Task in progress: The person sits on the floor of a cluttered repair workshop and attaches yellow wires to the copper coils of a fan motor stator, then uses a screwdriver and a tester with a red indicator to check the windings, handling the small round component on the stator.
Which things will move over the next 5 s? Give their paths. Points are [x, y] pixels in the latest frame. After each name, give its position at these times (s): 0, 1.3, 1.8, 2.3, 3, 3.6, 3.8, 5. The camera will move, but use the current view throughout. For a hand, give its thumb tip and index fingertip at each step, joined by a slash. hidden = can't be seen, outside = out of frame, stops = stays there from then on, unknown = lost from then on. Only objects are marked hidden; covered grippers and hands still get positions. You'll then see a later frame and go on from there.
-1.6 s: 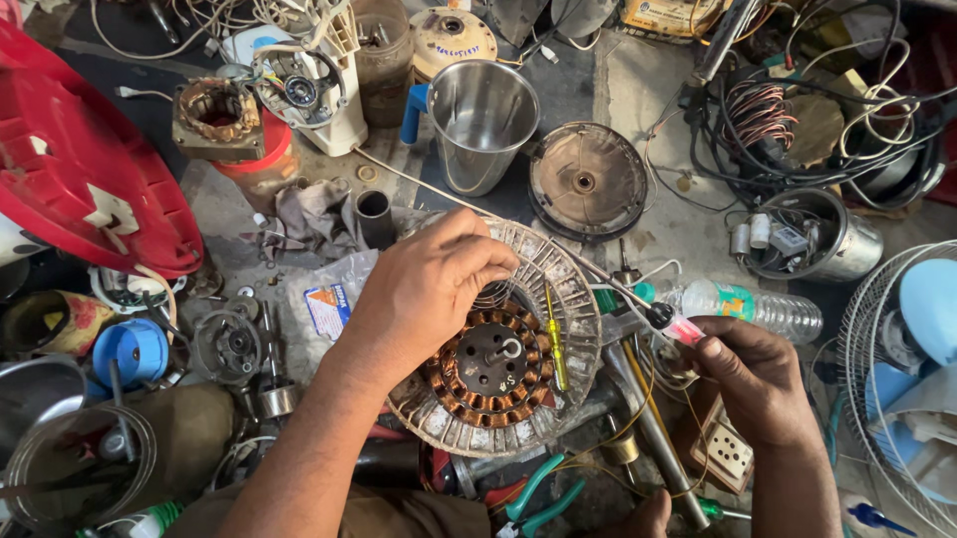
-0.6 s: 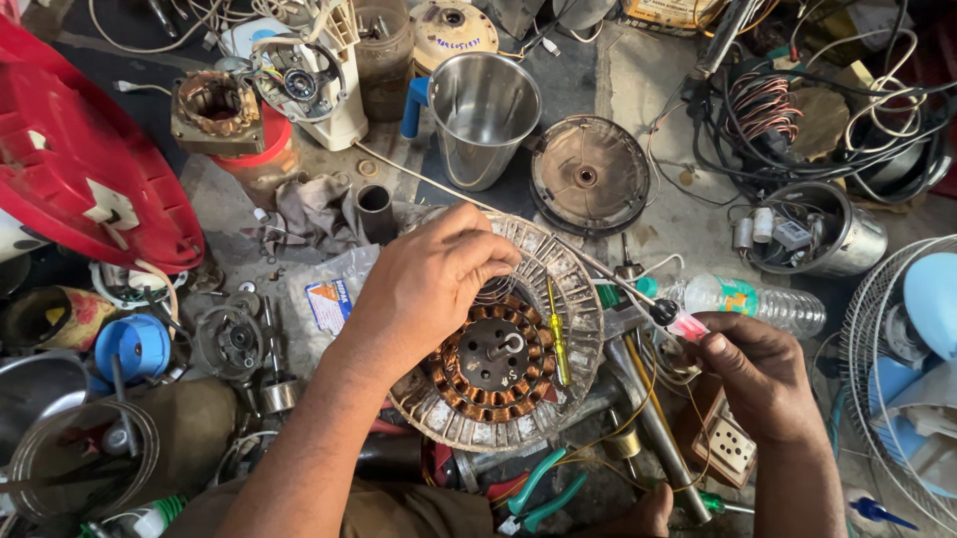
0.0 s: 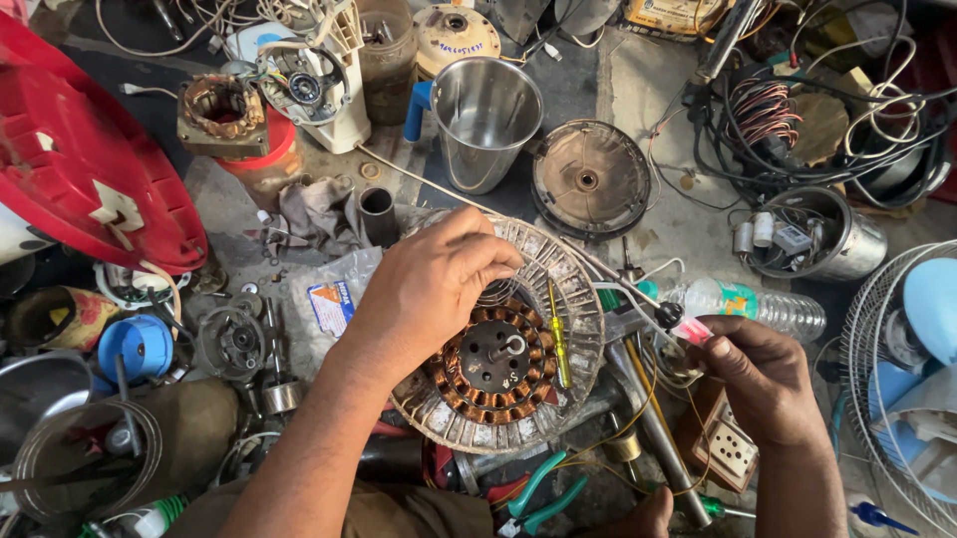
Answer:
soldering iron with red indicator light: [689, 329] [686, 330] [704, 333] [761, 458] [729, 449] [726, 442] [732, 449] [730, 437]
right hand: [719, 345]/[697, 332] [713, 345]/[695, 333] [734, 349]/[719, 332] [786, 510]/[762, 467] [759, 482]/[749, 439] [762, 480]/[753, 435] [760, 481]/[748, 437] [768, 472]/[756, 427]

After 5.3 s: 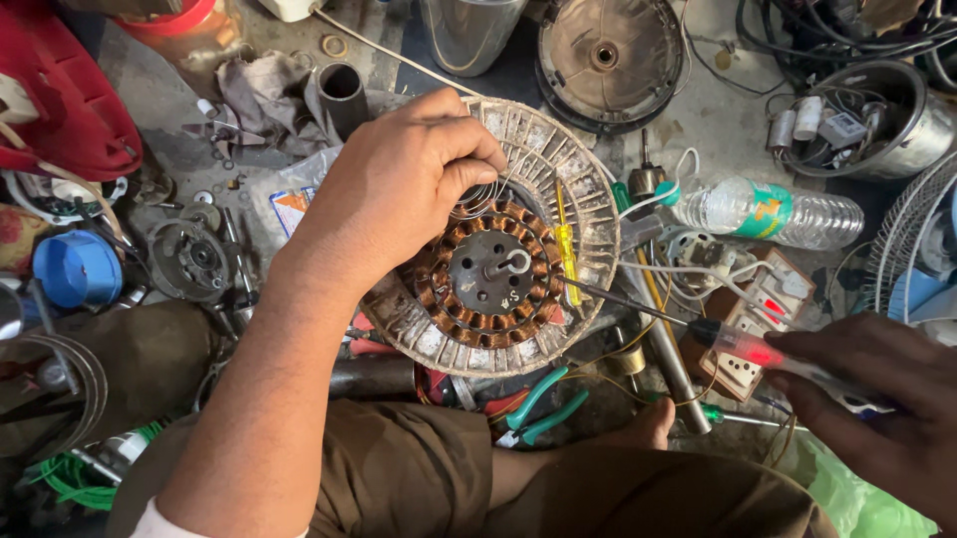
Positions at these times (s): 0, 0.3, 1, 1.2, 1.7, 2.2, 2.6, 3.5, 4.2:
soldering iron with red indicator light: [751, 350] [749, 343] [753, 355] [754, 357] [764, 350] [755, 358] [753, 360] [751, 358] [751, 375]
coil of solder wire: [476, 196] [464, 181] [480, 192] [484, 197] [515, 218] [522, 224] [517, 218] hidden [528, 225]
left hand: [496, 171]/[489, 162] [479, 153]/[475, 138] [512, 213]/[506, 198] [503, 225]/[497, 209] [519, 249]/[527, 230] [522, 261]/[524, 243] [528, 260]/[536, 240] [530, 270]/[538, 248] [533, 268]/[541, 251]
right hand: [788, 383]/[779, 339] [788, 379]/[777, 334] [784, 388]/[775, 345] [784, 390]/[775, 345] [788, 388]/[788, 342] [782, 390]/[782, 346] [781, 392]/[776, 347] [781, 392]/[779, 346] [789, 417]/[774, 364]

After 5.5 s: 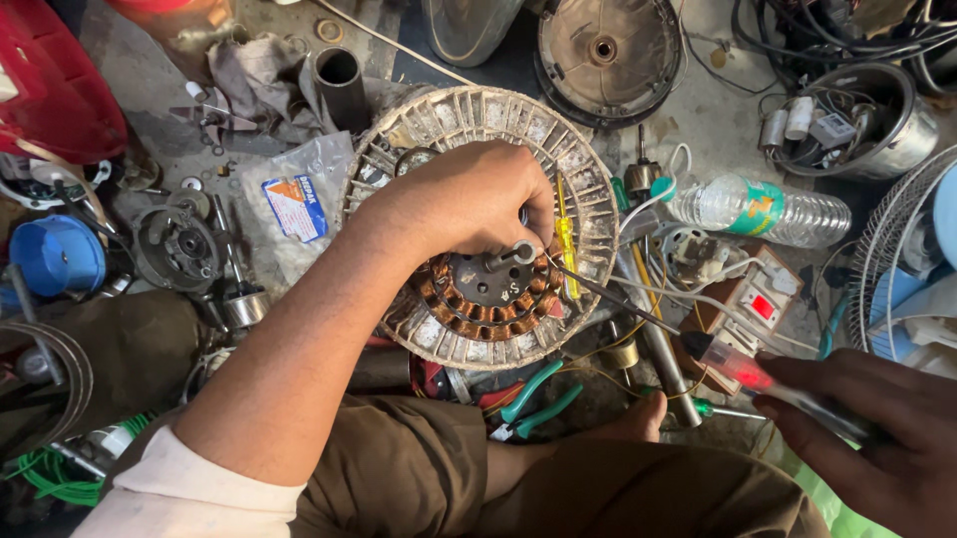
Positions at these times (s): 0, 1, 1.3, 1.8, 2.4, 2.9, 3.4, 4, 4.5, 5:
soldering iron with red indicator light: [743, 371] [748, 366] [744, 354] [746, 363] [754, 361] [758, 360] [749, 364] [740, 378] [738, 383] [749, 392]
right hand: [777, 411]/[767, 360] [769, 401]/[770, 354] [780, 394]/[769, 346] [777, 401]/[769, 353] [786, 399]/[778, 347] [788, 401]/[778, 348] [780, 405]/[770, 350] [776, 421]/[767, 366] [770, 424]/[765, 368] [775, 429]/[777, 379]

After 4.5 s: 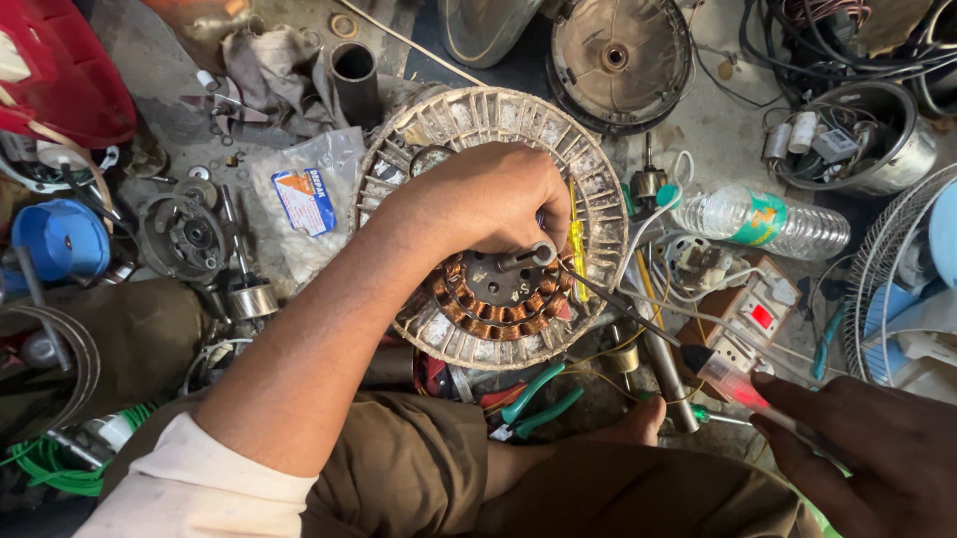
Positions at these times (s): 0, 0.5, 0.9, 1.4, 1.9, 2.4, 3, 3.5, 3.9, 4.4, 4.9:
soldering iron with red indicator light: [739, 389] [749, 398] [753, 388] [752, 383] [745, 384] [735, 398] [749, 410] [744, 395] [736, 398] [744, 403] [731, 404]
right hand: [769, 430]/[766, 374] [773, 435]/[776, 385] [777, 421]/[784, 371] [775, 420]/[776, 373] [771, 423]/[773, 374] [757, 436]/[762, 386] [776, 452]/[774, 396] [769, 438]/[770, 382] [764, 438]/[767, 387] [772, 450]/[777, 396] [763, 449]/[766, 397]

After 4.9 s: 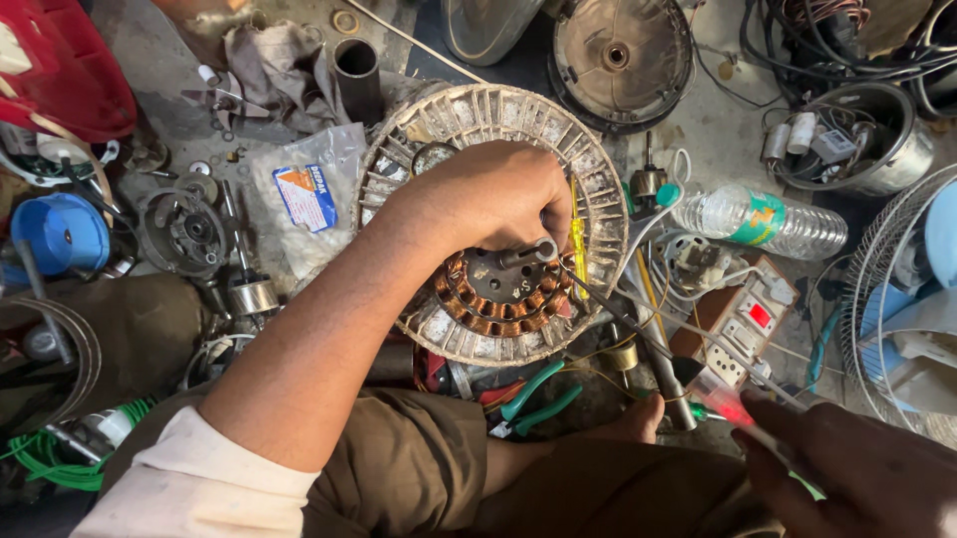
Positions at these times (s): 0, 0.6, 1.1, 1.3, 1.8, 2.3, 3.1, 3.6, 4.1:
soldering iron with red indicator light: [725, 403] [744, 417] [726, 402] [720, 410] [720, 427] [724, 415] [709, 417] [732, 421] [716, 413]
right hand: [756, 448]/[760, 396] [769, 450]/[774, 400] [755, 448]/[760, 388] [749, 459]/[749, 399] [748, 469]/[756, 420] [748, 464]/[751, 418] [738, 467]/[739, 403] [756, 463]/[772, 412] [757, 472]/[758, 414]

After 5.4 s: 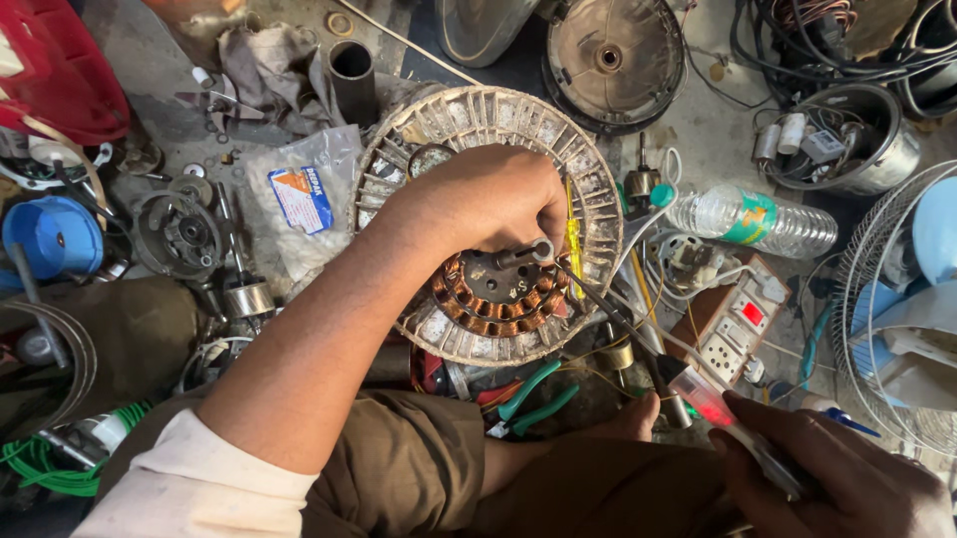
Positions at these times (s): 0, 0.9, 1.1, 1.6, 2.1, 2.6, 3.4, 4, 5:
soldering iron with red indicator light: [707, 405] [714, 422] [709, 426] [691, 422] [705, 427] [695, 417] [692, 421] [703, 426] [688, 427]
left hand: [542, 275]/[548, 249] [524, 259]/[535, 246] [532, 265]/[538, 237] [534, 265]/[538, 225] [534, 266]/[537, 228] [539, 264]/[543, 228] stops
right hand: [741, 445]/[748, 390] [729, 456]/[751, 413] [720, 455]/[738, 424] [715, 457]/[732, 424] [721, 483]/[724, 465] [705, 447]/[716, 426] [708, 466]/[730, 415] [719, 477]/[734, 421] [711, 470]/[723, 412]

